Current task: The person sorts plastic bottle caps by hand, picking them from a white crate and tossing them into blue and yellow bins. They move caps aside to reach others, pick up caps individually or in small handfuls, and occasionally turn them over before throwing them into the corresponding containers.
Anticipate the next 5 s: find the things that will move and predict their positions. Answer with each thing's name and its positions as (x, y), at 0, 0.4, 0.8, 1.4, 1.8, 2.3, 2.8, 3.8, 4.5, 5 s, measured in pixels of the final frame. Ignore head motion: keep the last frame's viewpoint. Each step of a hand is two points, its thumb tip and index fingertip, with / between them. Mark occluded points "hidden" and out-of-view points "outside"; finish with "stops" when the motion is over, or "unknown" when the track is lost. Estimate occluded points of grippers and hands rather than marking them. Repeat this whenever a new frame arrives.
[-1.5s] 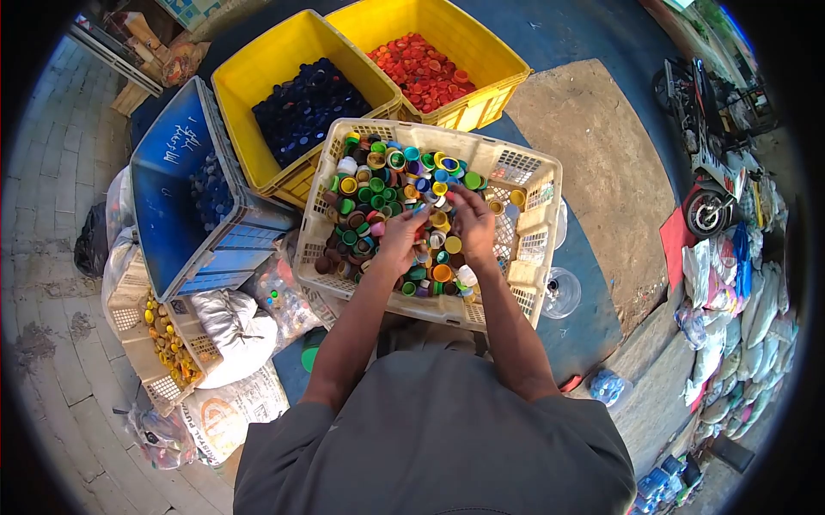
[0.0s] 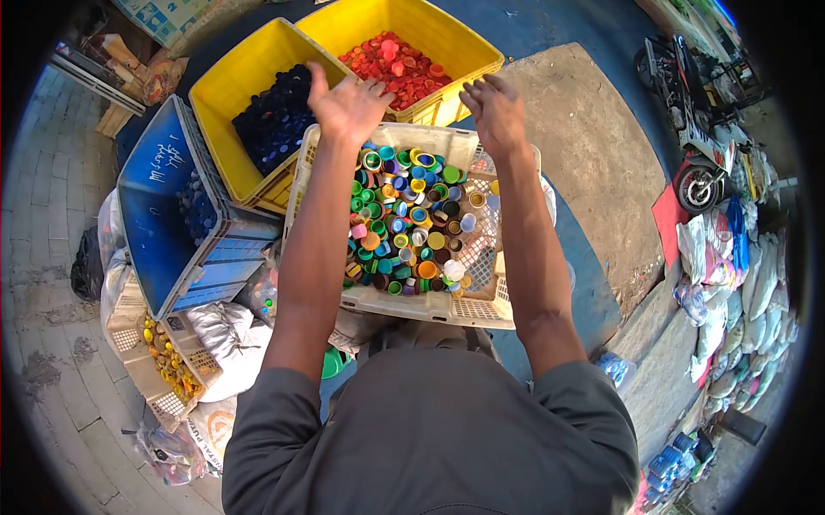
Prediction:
left hand: (310, 64)/(364, 74) (406, 209)/(403, 209) (395, 243)/(395, 231) (408, 226)/(413, 219) (407, 228)/(409, 223) (407, 227)/(410, 219) (428, 225)/(428, 211) (485, 214)/(496, 212) (446, 191)/(439, 195) (460, 227)/(461, 214)
right hand: (476, 90)/(479, 76) (437, 221)/(430, 212) (437, 236)/(431, 226) (474, 213)/(475, 203) (471, 224)/(472, 212) (464, 240)/(466, 232) (490, 188)/(495, 196) (459, 289)/(451, 279) (486, 232)/(491, 229) (479, 234)/(484, 228)

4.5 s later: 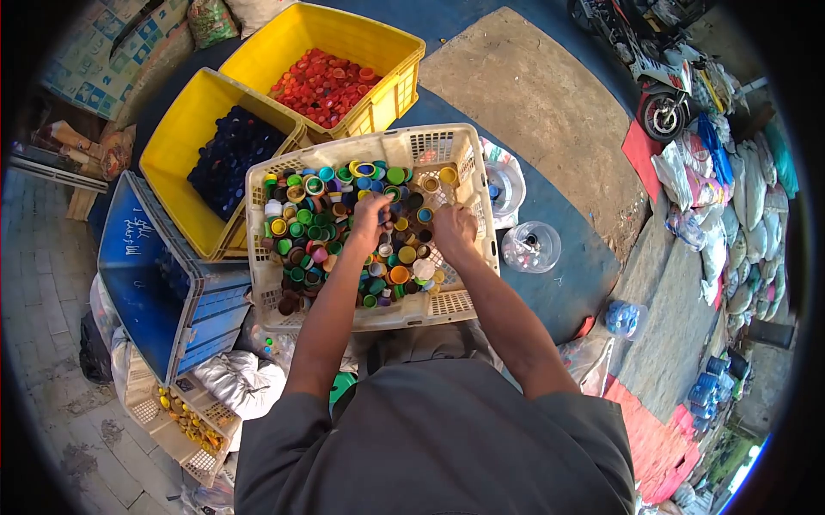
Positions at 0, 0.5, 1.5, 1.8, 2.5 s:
left hand: (390, 195)/(384, 201) (415, 226)/(413, 213) (427, 224)/(432, 208) (420, 213)/(416, 198) (435, 240)/(434, 231)
right hand: (444, 223)/(449, 218) (438, 227)/(442, 220) (448, 212)/(440, 216) (460, 214)/(447, 213) (465, 203)/(459, 206)

